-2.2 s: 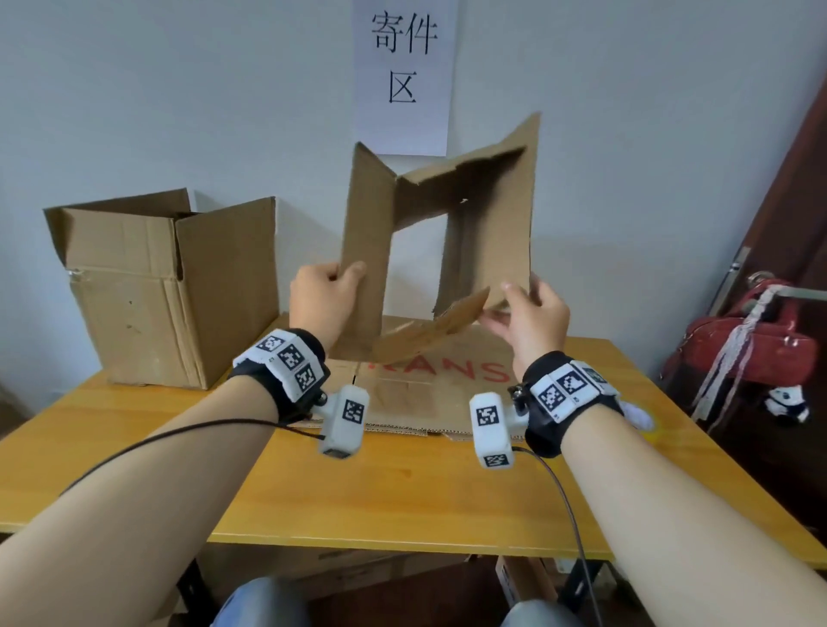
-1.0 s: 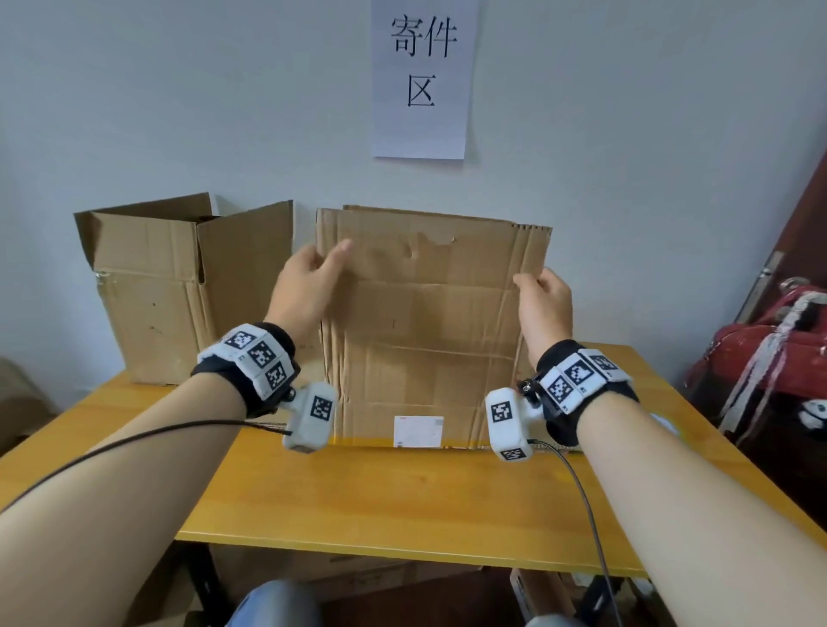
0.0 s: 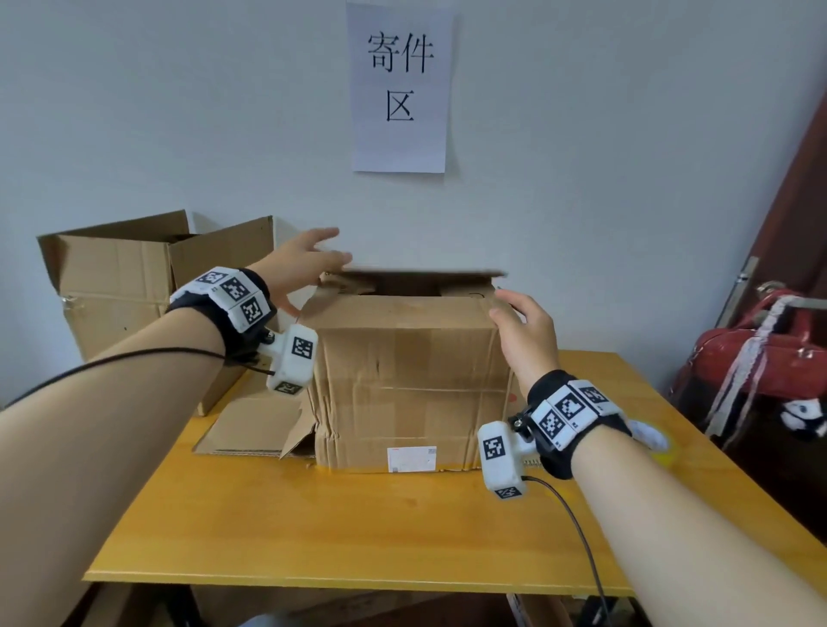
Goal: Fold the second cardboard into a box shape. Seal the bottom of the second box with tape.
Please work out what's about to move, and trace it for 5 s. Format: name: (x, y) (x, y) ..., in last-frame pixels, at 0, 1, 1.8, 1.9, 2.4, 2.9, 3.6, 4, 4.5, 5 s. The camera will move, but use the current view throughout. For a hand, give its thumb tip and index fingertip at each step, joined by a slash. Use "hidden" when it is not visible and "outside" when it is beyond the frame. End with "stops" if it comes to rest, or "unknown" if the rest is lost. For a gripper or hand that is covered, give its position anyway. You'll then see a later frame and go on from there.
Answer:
small brown cardboard box: (408, 372) (392, 344) (407, 353) (409, 353) (396, 361) (411, 373) (418, 381) (435, 380) (468, 380) (474, 380)
yellow tape roll: (653, 442) (653, 442) (653, 442) (653, 442) (653, 442) (653, 442) (653, 442) (653, 442) (637, 412) (621, 382)
left hand: (347, 256)/(341, 238) (328, 270)/(327, 261) (359, 281)/(357, 274) (357, 281)/(355, 275) (340, 297)/(323, 312) (361, 311)/(357, 313) (376, 334)/(374, 324) (406, 333)/(418, 313) (457, 344)/(455, 345) (469, 336)/(463, 339)
right hand: (498, 307)/(495, 287) (471, 280)/(480, 265) (492, 293)/(496, 294) (514, 297)/(499, 312) (492, 394)/(499, 415) (508, 408)/(507, 410) (479, 326)/(467, 307) (482, 341)/(473, 336) (616, 426)/(613, 436) (620, 389)/(621, 375)

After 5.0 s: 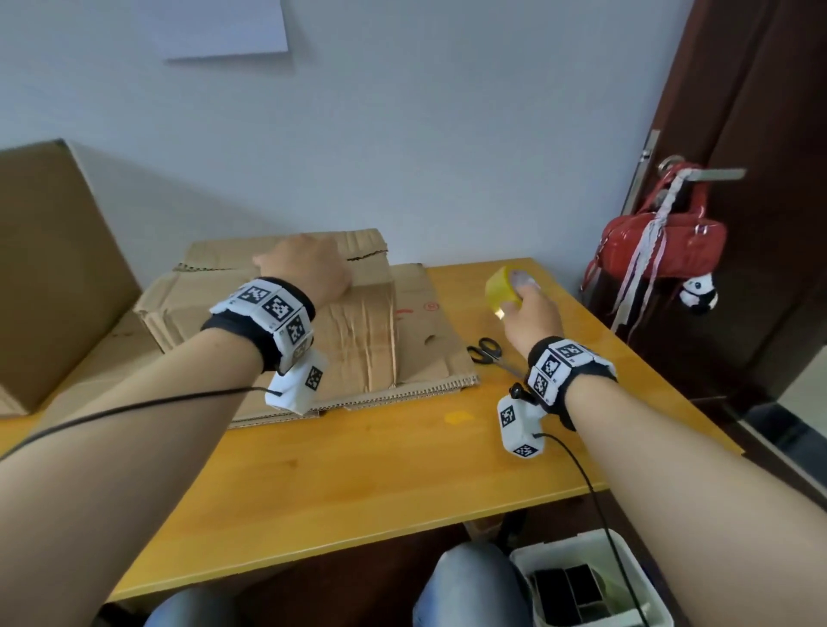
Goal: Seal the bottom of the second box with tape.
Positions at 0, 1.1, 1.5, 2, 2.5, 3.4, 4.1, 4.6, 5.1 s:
small brown cardboard box: (336, 317) (237, 322) stops
yellow tape roll: (508, 290) (212, 222) (202, 224) (211, 221) (201, 218) (205, 223) (210, 223) (201, 222) (194, 222)
left hand: (327, 264)/(325, 268) (254, 220)/(266, 240) (260, 231)/(263, 243) (260, 226)/(263, 245) (272, 246)/(264, 253) (280, 252)/(269, 257) (278, 250)/(268, 257) (279, 254)/(269, 258) (281, 257)/(269, 260)
right hand: (513, 297)/(515, 281) (261, 193)/(266, 224) (271, 206)/(268, 225) (280, 204)/(271, 219) (291, 235)/(266, 215) (300, 230)/(286, 222) (299, 232)/(292, 226) (298, 235)/(277, 222) (297, 244)/(273, 227)

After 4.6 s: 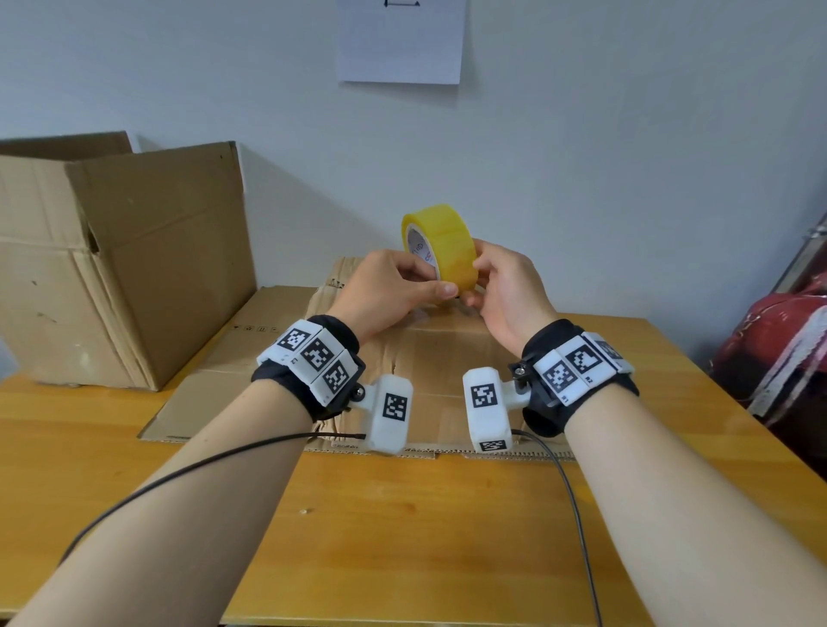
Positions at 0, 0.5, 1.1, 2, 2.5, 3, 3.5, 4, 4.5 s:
left hand: (458, 285)/(440, 286) (458, 288)/(440, 288) (451, 280)/(437, 285) (445, 274)/(433, 280) (417, 248)/(426, 259) (425, 237)/(419, 211) (439, 230)/(442, 229) (436, 223)/(433, 230) (428, 223)/(429, 215)
right hand: (472, 267)/(449, 250) (470, 276)/(447, 254) (468, 251)/(449, 240) (452, 257)/(439, 238) (436, 261)/(434, 243) stops

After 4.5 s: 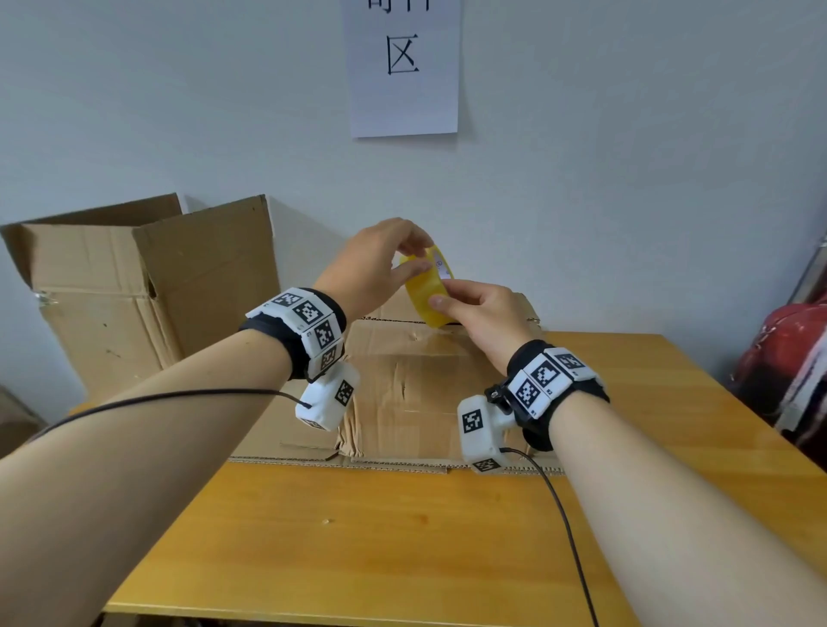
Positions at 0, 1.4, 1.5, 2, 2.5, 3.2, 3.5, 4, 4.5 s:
yellow tape roll: (429, 286) (425, 285) (423, 276) (431, 227) (438, 188) (439, 191) (443, 194) (449, 188) (455, 207)
left hand: (425, 260)/(425, 253) (421, 269)/(424, 257) (416, 262)/(417, 247) (408, 186)/(407, 193) (395, 144)/(397, 162) (383, 144)/(391, 164) (379, 124)/(385, 152) (401, 146)/(392, 132) (404, 165)/(408, 163)
right hand: (432, 295)/(432, 279) (430, 289)/(424, 274) (430, 275)/(426, 262) (438, 203)/(428, 218) (414, 174)/(432, 133) (436, 149)/(452, 166) (437, 158)/(457, 171) (439, 151)/(463, 163) (434, 173)/(465, 185)

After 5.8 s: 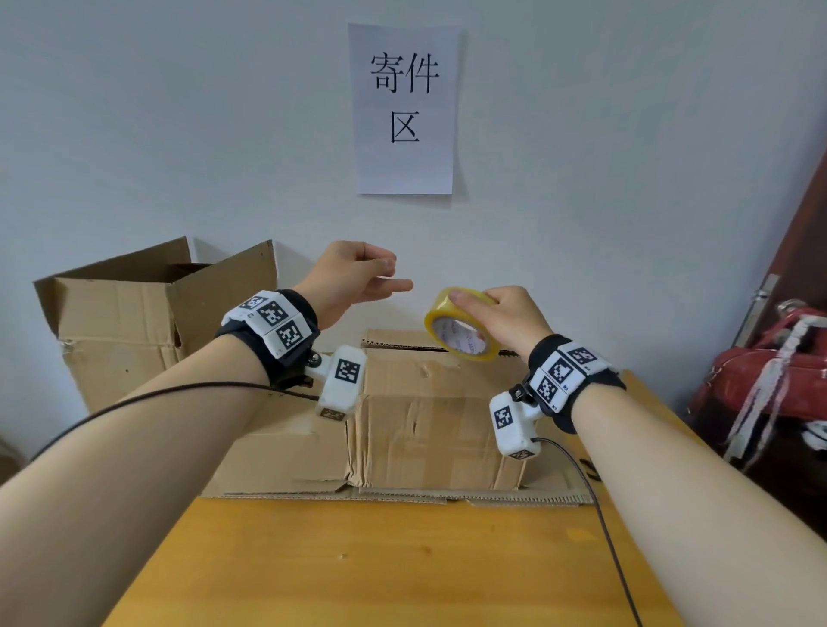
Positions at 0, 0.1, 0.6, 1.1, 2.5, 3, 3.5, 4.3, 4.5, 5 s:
yellow tape roll: (464, 324) (461, 333) (470, 330) (467, 348) (481, 320) (502, 300) (509, 308) (502, 327) (501, 336) (492, 335)
left hand: (391, 267)/(396, 266) (389, 272)/(394, 272) (408, 267)/(412, 274) (389, 258)/(393, 264) (338, 224)/(344, 226) (347, 253)/(350, 253) (339, 281)/(339, 283) (346, 328)/(345, 330) (349, 343)/(349, 348) (342, 347)/(342, 351)
right hand: (453, 290)/(489, 315) (447, 298)/(486, 323) (480, 273)/(488, 319) (469, 301)/(500, 340) (502, 314)/(512, 288) (524, 284)/(527, 283) (540, 295)/(538, 283) (526, 312)/(524, 300) (528, 332)/(519, 308) (515, 340)/(516, 334)

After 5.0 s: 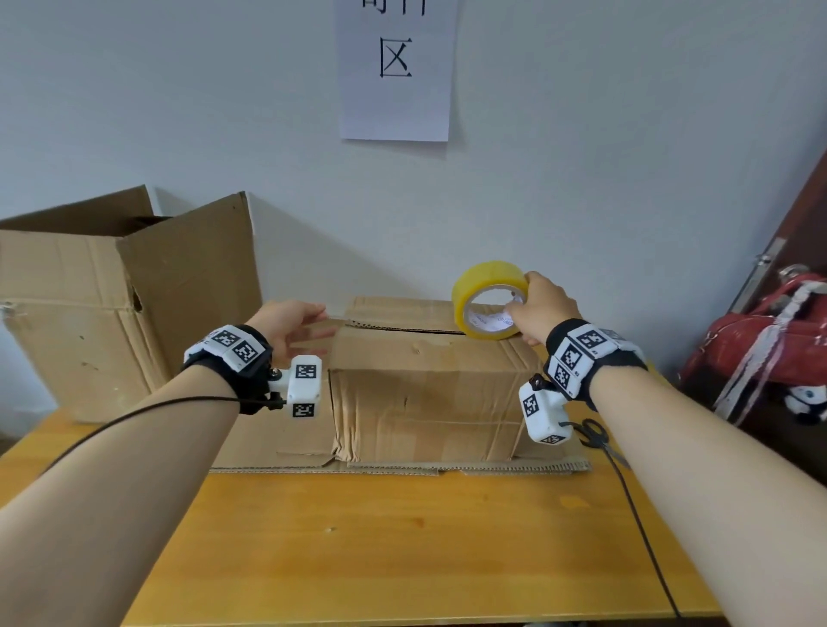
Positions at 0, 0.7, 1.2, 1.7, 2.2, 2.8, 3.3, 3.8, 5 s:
small brown cardboard box: (430, 384) (430, 384) (430, 384) (430, 384) (430, 384) (430, 384) (428, 383) (430, 381) (464, 392)
yellow tape roll: (491, 300) (495, 304) (494, 305) (493, 306) (492, 306) (495, 306) (498, 305) (473, 311) (489, 316)
left hand: (327, 312)/(327, 316) (309, 314)/(310, 314) (313, 330)/(315, 332) (345, 346)/(335, 364) (340, 339)/(330, 361) (317, 342)/(310, 348) (374, 340)/(362, 363) (377, 324)/(364, 317) (453, 374)/(441, 356)
right hand: (517, 305)/(517, 298) (528, 301)/(523, 292) (530, 299)/(522, 288) (527, 302)/(520, 292) (525, 303)/(520, 288) (529, 305)/(523, 291) (528, 307)/(524, 298) (466, 324)/(482, 325) (478, 317)/(477, 321)

